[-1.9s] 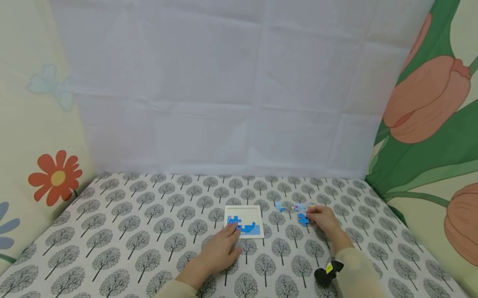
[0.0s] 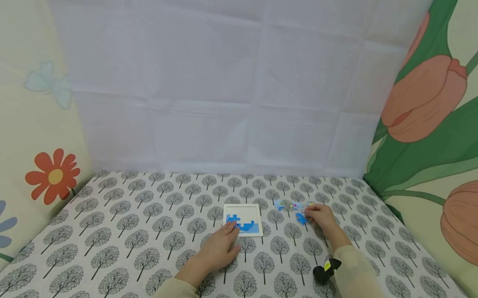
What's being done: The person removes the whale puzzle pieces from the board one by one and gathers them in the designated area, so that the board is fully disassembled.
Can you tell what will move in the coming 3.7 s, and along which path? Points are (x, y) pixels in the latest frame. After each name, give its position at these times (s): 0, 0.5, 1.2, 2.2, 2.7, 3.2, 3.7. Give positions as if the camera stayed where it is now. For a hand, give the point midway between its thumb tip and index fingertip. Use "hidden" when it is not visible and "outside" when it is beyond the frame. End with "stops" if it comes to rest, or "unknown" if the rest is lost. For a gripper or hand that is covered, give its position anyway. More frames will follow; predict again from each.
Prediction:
right hand: (289, 209) (290, 207) (287, 204) (234, 207) (225, 211) (222, 212) (220, 214)

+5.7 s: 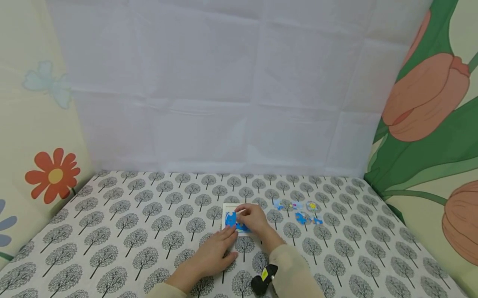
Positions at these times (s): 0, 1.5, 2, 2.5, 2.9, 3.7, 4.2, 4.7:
blue edge puzzle piece: (232, 219) (233, 216) (235, 214) (244, 210) (258, 208) (280, 212) (283, 212) (282, 215)
right hand: (221, 214) (223, 210) (225, 208) (234, 204) (247, 203) (268, 206) (272, 209) (270, 211)

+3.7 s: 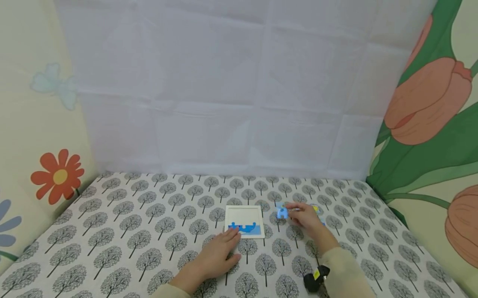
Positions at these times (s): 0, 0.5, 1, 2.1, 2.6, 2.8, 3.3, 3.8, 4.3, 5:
right hand: (271, 208) (274, 211) (273, 213) (271, 215) (271, 213) (271, 213) (270, 211) (263, 210) (252, 213) (242, 220)

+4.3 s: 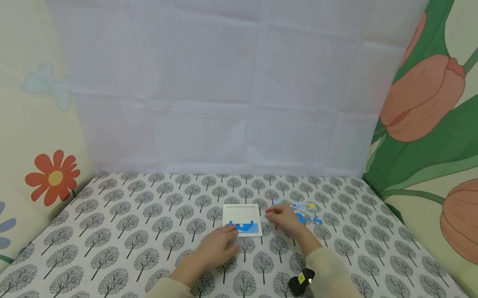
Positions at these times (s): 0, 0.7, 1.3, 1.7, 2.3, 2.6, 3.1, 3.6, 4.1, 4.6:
right hand: (250, 211) (240, 218) (240, 224) (240, 225) (240, 225) (240, 224) (241, 222) (241, 221) stops

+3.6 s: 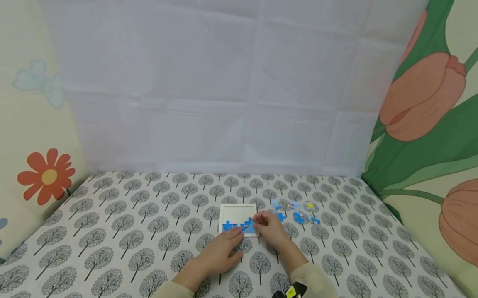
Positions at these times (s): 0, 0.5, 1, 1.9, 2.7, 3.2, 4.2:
two-tone blue corner puzzle piece: (249, 226) (250, 225) (251, 223) (278, 217) (307, 223) (317, 226) (321, 233)
right hand: (238, 221) (239, 220) (240, 218) (265, 214) (293, 217) (304, 221) (306, 227)

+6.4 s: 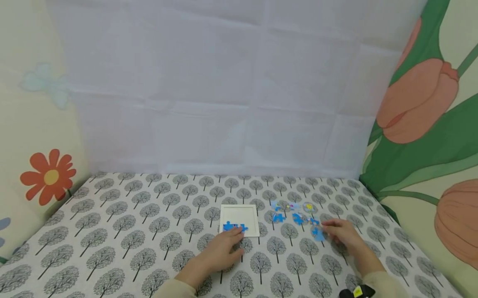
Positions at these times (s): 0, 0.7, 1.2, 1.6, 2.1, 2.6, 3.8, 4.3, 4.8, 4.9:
left hand: (230, 239) (226, 236) (218, 238) stops
right hand: (305, 224) (287, 210) (252, 213) (232, 219) (229, 223) (228, 225) (229, 222) stops

